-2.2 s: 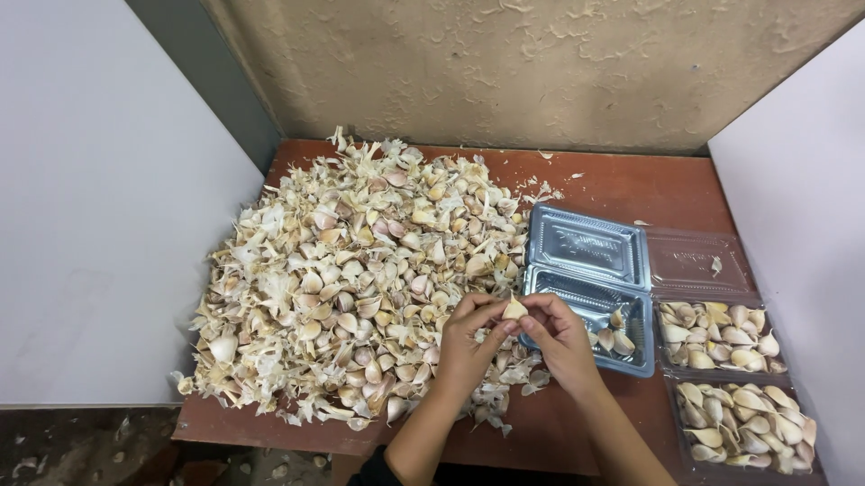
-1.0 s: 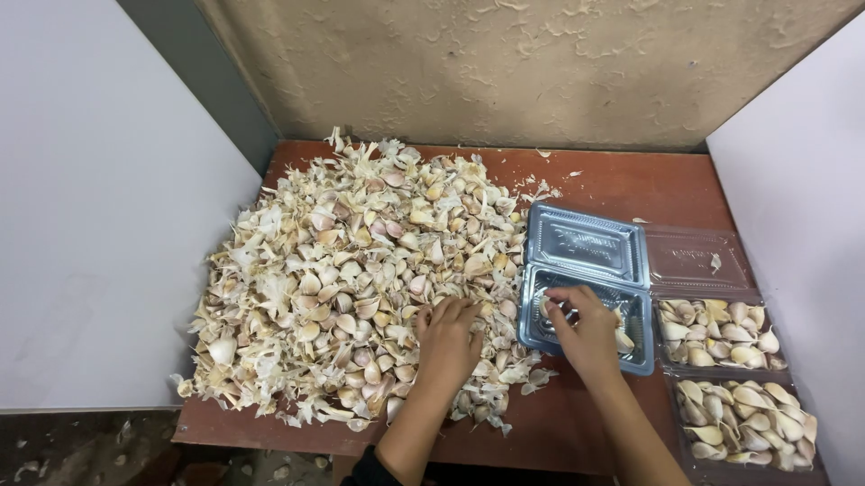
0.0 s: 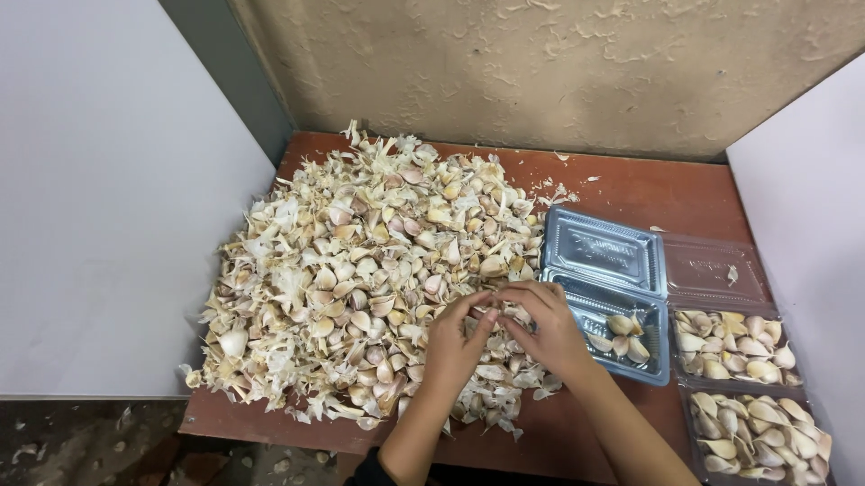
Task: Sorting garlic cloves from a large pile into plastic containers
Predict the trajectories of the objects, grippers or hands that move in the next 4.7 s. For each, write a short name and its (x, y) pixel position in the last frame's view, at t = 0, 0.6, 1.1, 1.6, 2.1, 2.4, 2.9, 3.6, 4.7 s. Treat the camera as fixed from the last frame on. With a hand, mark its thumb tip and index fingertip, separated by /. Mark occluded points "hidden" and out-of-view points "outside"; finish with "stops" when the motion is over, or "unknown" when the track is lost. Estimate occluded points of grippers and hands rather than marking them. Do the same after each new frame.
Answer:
pointed tan garlic clove: (492, 305) (507, 310) (525, 316) (529, 319) (529, 320) (526, 320) (526, 324) (531, 326) (544, 329)
left hand: (496, 320)/(493, 301) (511, 323)/(506, 300) (529, 331)/(522, 309) (527, 331)/(523, 318) (520, 328)/(521, 314) (510, 319)/(515, 304) (523, 325)/(521, 314) (531, 327)/(528, 320) (525, 322)/(531, 325)
right hand: (498, 318)/(493, 298) (523, 317)/(510, 320) (526, 329)/(527, 305) (528, 332)/(530, 307) (529, 333)/(528, 309) (529, 333)/(526, 308) (527, 336)/(521, 311) (533, 329)/(528, 322) (550, 338)/(548, 329)

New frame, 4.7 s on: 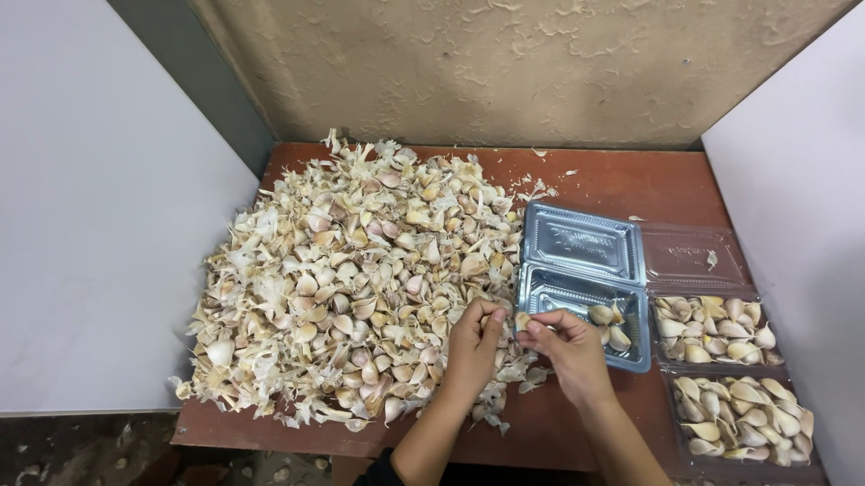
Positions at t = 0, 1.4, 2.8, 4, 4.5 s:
pointed tan garlic clove: (523, 320) (577, 305) stops
small garlic clove: (495, 316) (521, 327) (562, 308) stops
slender garlic clove: hidden hidden (468, 264) (494, 307) (501, 310)
pale curved garlic clove: hidden hidden (463, 266) (482, 309) (488, 314)
plump garlic clove: hidden hidden (467, 261) (488, 305) (493, 310)
left hand: (503, 314)/(509, 316) (528, 338)/(537, 349) (471, 321)/(477, 311) (481, 312)/(491, 301) (490, 319)/(496, 304)
right hand: (530, 328)/(528, 320) (529, 325)/(527, 328) (488, 292)/(470, 263) (493, 318)/(492, 294) (503, 321)/(501, 298)

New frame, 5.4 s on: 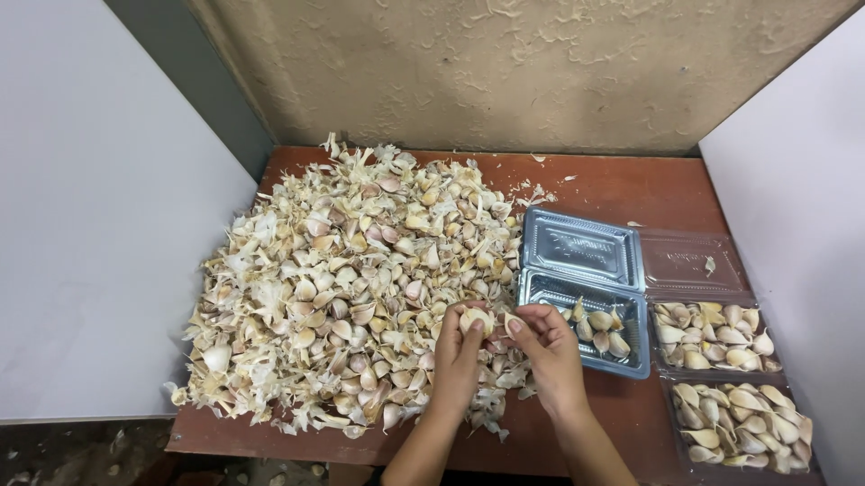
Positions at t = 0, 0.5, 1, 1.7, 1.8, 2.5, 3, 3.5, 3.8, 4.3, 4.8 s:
slender garlic clove: (514, 324) (501, 339) (504, 338) (568, 322) stops
pale curved garlic clove: (470, 321) (464, 328) (459, 328) (480, 331) (483, 331) (497, 334) (499, 335) (491, 328) (490, 323) (497, 326) (504, 327)
plump garlic clove: (481, 323) (474, 328) (468, 328) (486, 335) (488, 335) (508, 337) (509, 336) (516, 326) (521, 318) (527, 331) (539, 339)
left hand: (480, 320)/(487, 309) (494, 323)/(483, 319) (490, 321)/(480, 318) (466, 318)/(467, 303) (472, 315)/(483, 331) (505, 332)/(509, 323) (501, 332)/(506, 324) (495, 331)/(500, 315) (500, 334)/(496, 312) (504, 338)/(495, 319) (499, 333)/(496, 321)
right hand: (513, 325)/(515, 313) (503, 338)/(502, 327) (510, 337)/(508, 333) (550, 319)/(546, 315) (528, 326)/(527, 313) (510, 330)/(497, 326) (510, 330)/(498, 322) (527, 320)/(515, 310) (531, 318)/(522, 299) (511, 334)/(507, 323) (517, 337)/(514, 329)

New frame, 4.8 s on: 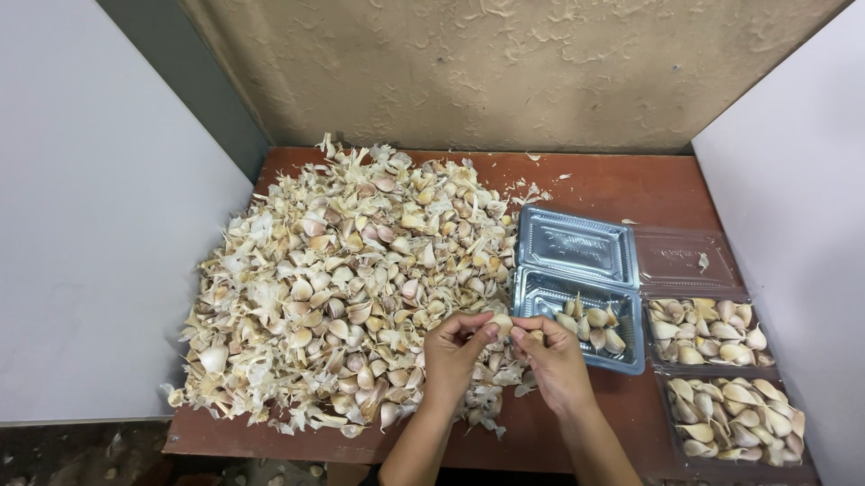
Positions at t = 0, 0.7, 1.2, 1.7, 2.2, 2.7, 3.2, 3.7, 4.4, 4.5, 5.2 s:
pale curved garlic clove: (500, 324) (494, 332) (488, 328) (493, 333) (488, 329) (483, 317) (493, 323) (496, 327) (489, 317) (494, 315) (557, 315)
plump garlic clove: (535, 336) (531, 337) (528, 335) (536, 338) (535, 339) (527, 339) (537, 337) (535, 336) (531, 342) (535, 340) (594, 329)
left hand: (496, 330)/(492, 318) (499, 335)/(501, 326) (492, 330)/(491, 320) (495, 330)/(499, 323) (479, 325)/(494, 321) (483, 325)/(481, 308) (489, 330)/(489, 315) (488, 327)/(493, 313) (482, 326)/(478, 312) (485, 329)/(482, 316) (495, 328)/(497, 338)
right hand: (514, 334)/(510, 327) (505, 334)/(505, 335) (504, 333)/(502, 336) (507, 335)/(513, 343) (508, 340)/(510, 344) (499, 334)/(496, 315) (508, 327)/(506, 327) (512, 325)/(514, 334) (499, 336)/(514, 341) (504, 331)/(510, 311) (561, 319)/(568, 314)

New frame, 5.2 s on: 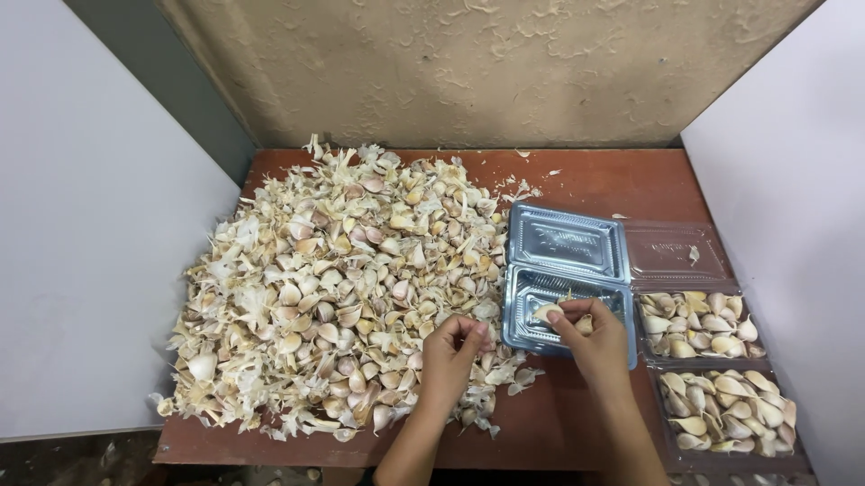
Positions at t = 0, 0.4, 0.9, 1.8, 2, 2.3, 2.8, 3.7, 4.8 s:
plump garlic clove: (584, 325) (571, 327) (525, 322) (476, 323) (474, 324) (476, 324) (470, 319) (490, 328) (489, 332)
left hand: (484, 328)/(487, 337) (504, 334)/(513, 328) (515, 345)/(508, 315) (481, 329)/(483, 309) (471, 325)/(477, 307) (468, 325)/(477, 309) (468, 326)/(467, 310) (463, 324)/(471, 312) (481, 329)/(477, 330)
right hand: (551, 316)/(557, 311) (544, 320)/(543, 315) (535, 318)/(515, 297) (491, 329)/(491, 325) (496, 325)/(494, 320) (498, 322)/(496, 321) (487, 330)/(482, 306) (498, 322)/(486, 311) (481, 341)/(486, 327)

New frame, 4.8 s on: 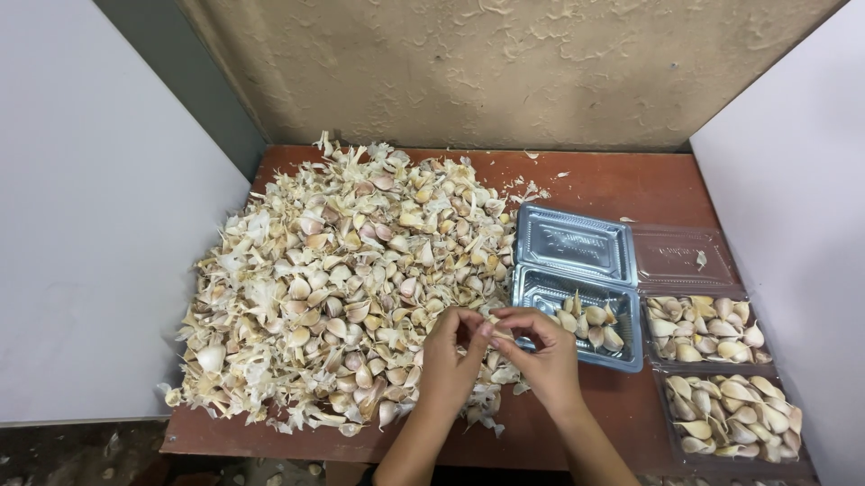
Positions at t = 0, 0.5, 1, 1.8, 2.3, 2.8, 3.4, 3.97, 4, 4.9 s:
left hand: (491, 327)/(486, 329) (484, 324)/(489, 347) (488, 331)/(489, 347) (483, 344)/(493, 360) (492, 344)/(498, 360) (480, 331)/(486, 358) (496, 334)/(500, 358) (499, 332)/(491, 350) (499, 332)/(491, 349) (498, 330)/(497, 322)
right hand: (490, 339)/(496, 326) (490, 349)/(501, 337) (495, 345)/(504, 331) (501, 352)/(506, 338) (505, 351)/(509, 340) (504, 349)/(511, 338) (507, 353)/(517, 333) (517, 328)/(512, 321) (517, 328)/(508, 318) (501, 344)/(506, 326)

